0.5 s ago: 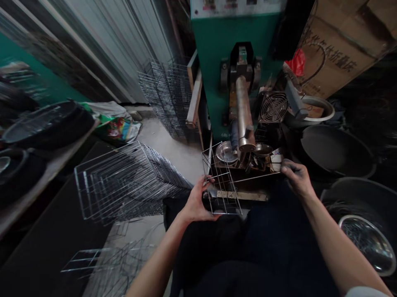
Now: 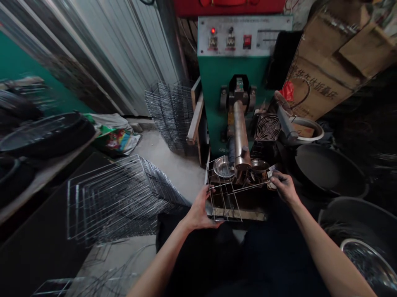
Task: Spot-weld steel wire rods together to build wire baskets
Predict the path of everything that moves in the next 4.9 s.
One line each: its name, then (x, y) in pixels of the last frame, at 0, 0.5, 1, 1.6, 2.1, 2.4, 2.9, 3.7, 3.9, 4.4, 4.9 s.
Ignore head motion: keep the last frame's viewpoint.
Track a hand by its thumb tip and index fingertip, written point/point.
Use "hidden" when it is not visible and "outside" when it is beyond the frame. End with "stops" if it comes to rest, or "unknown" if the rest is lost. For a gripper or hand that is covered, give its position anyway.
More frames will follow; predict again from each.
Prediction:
wire basket frame: (224, 191) (227, 193) (227, 187) (228, 185) (228, 183) (229, 183) (229, 184) (228, 186) (226, 184) (225, 181) (232, 203)
U-shaped steel wire: (247, 187) (247, 185) (247, 181) (247, 180) (248, 177) (249, 178) (249, 179) (256, 176) (256, 174) (256, 175) (261, 194)
U-shaped steel wire: hidden hidden hidden hidden hidden hidden hidden hidden hidden (342, 239) (328, 188)
left hand: (221, 222)/(213, 185) (224, 217)/(217, 184) (225, 214)/(218, 180) (226, 209)/(220, 179) (226, 207)/(221, 176) (226, 208)/(221, 176) (227, 207)/(221, 176) (226, 201)/(220, 178) (227, 201)/(220, 179) (227, 202)/(219, 178) (226, 226)/(221, 196)
right hand: (268, 178)/(277, 186) (268, 174)/(275, 182) (268, 172)/(274, 178) (268, 169)/(275, 176) (269, 168)/(273, 175) (269, 168)/(276, 175) (270, 168)/(278, 176) (323, 240)/(325, 240) (316, 245)/(320, 246) (348, 249)/(347, 248) (344, 187)/(339, 192)

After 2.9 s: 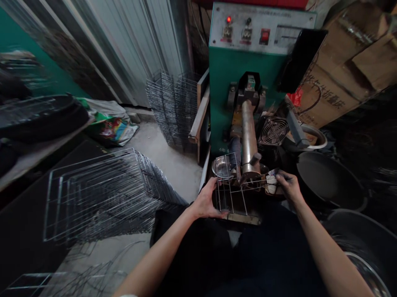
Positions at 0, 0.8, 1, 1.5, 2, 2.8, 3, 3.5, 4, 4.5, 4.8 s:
wire basket frame: (231, 188) (229, 190) (227, 188) (227, 184) (233, 209) (229, 212) (230, 209) (232, 207) (232, 205) (221, 235) (222, 220)
U-shaped steel wire: (251, 184) (259, 182) (260, 180) (259, 180) (264, 202) (253, 204) (253, 201) (254, 198) (253, 196) (273, 239) (258, 228)
U-shaped steel wire: hidden hidden hidden (341, 254) (339, 204) (248, 194) (248, 193) (248, 190) (250, 188) (268, 201) (259, 220)
left hand: (227, 214)/(224, 179) (226, 206)/(222, 181) (227, 206)/(221, 182) (227, 207)/(220, 180) (225, 234)/(222, 201) (224, 237)/(217, 198) (225, 235)/(218, 196) (227, 229)/(220, 193) (227, 225)/(222, 190) (210, 228)/(205, 198) (195, 293)/(215, 212)
right hand: (275, 175)/(282, 184) (321, 252)/(322, 252) (312, 256)/(316, 257) (347, 265)/(346, 263) (359, 205)/(350, 209) (267, 186)/(281, 194) (267, 184)/(282, 192) (268, 180)/(279, 189) (268, 179)/(280, 186) (280, 207)/(277, 205) (276, 227)/(268, 213)

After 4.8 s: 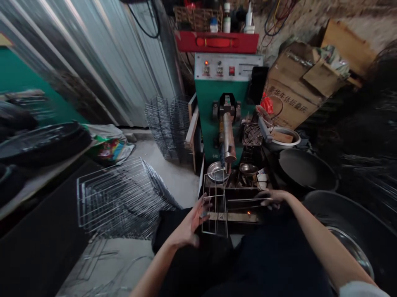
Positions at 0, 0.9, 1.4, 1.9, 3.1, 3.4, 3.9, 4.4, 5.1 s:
wire basket frame: (216, 205) (222, 196) (223, 192) (223, 191) (217, 195) (218, 236) (219, 247) (221, 250) (236, 257)
U-shaped steel wire: (244, 206) (241, 178) (239, 175) (239, 173) (233, 173) (236, 172) (263, 173) (268, 178) (268, 195)
U-shaped steel wire: (244, 200) (240, 186) (239, 182) (239, 180) (234, 183) (238, 176) (267, 179) (272, 186) (265, 200)
left hand: (196, 241)/(208, 196) (219, 218)/(209, 189) (220, 211)/(212, 186) (219, 208)/(213, 184) (217, 218)/(211, 196) (190, 226)/(202, 212) (186, 229)/(206, 223) (190, 234)/(209, 229) (202, 232)/(207, 235)
right hand: (261, 206)/(256, 200) (251, 172)/(257, 178) (249, 169)/(256, 174) (250, 167)/(259, 173) (242, 175)/(247, 178) (262, 190)/(260, 175) (312, 217)/(310, 198) (327, 222)/(323, 208) (326, 224)/(323, 214)

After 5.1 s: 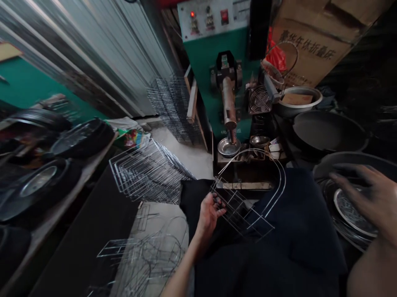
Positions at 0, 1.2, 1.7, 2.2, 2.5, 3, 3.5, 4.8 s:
wire basket frame: (242, 210) hidden hidden (231, 182) (242, 199) (240, 215) (236, 218) (246, 255)
U-shaped steel wire: (273, 158) hidden hidden (249, 157) (258, 169) (256, 181) (249, 185) (259, 184)
U-shaped steel wire: (270, 163) hidden hidden (255, 161) (266, 174) (266, 186) (260, 190) (257, 189)
dark-handled pliers: hidden (301, 162) (296, 160) (332, 174) (318, 210) (301, 250) (277, 236) (302, 259)
right hand: (335, 177)/(334, 170) (295, 159)/(297, 158) (290, 153)/(293, 153) (335, 178)/(330, 174) (317, 216)/(312, 206) (311, 265)/(299, 249) (274, 245)/(283, 252) (296, 272)/(297, 266)

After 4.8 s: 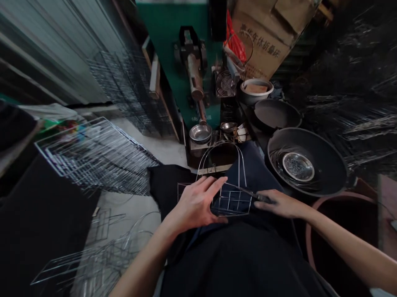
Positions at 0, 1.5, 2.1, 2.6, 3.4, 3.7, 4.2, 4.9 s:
wire basket frame: (216, 199) (213, 206) (214, 203) (213, 208) (213, 206) (216, 207) (217, 204) (221, 201)
dark-handled pliers: (259, 197) (254, 199) (251, 195) (255, 200) (249, 196) (251, 201) stops
left hand: (231, 222)/(226, 177) (228, 220)/(221, 184) (227, 216)/(219, 183) (228, 224)/(220, 188) (226, 219)/(219, 188) (226, 220)/(219, 189) (223, 214)/(219, 186) (221, 212)/(218, 185)
right hand: (255, 205)/(256, 205) (258, 214)/(257, 210) (255, 204)/(251, 198) (255, 217)/(250, 209) (254, 208)/(250, 201) (253, 213)/(248, 206) (255, 209)/(252, 203) (255, 208)/(252, 205)

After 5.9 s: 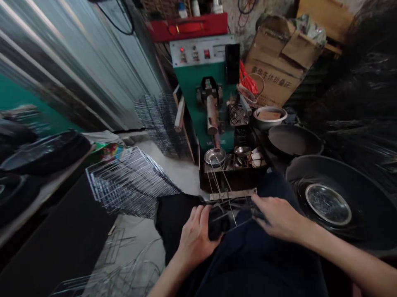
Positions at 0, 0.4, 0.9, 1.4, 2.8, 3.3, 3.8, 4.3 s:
wire basket frame: (226, 214) (224, 175) (221, 157) (220, 157) (218, 155) (216, 161) (218, 162) (220, 158)
U-shaped steel wire: (218, 172) (211, 153) (207, 138) (206, 137) (207, 137) (215, 144) (209, 149) (213, 143)
U-shaped steel wire: (213, 175) (206, 155) (204, 141) (202, 140) (203, 139) (212, 145) (205, 151) (210, 146)
dark-handled pliers: (249, 210) (237, 176) (231, 156) (232, 159) (231, 150) (267, 158) hidden hidden
left hand: (217, 226)/(211, 204) (217, 191)/(208, 175) (215, 170)/(206, 154) (214, 171)/(204, 156) (214, 167)/(204, 150) (210, 176)/(191, 159) (210, 181)/(201, 170) (223, 181)/(219, 173)
right hand: (257, 216)/(252, 205) (240, 182)/(241, 181) (233, 160)/(234, 158) (236, 160)/(233, 159) (238, 152)/(237, 153) (259, 151)/(260, 157) unknown

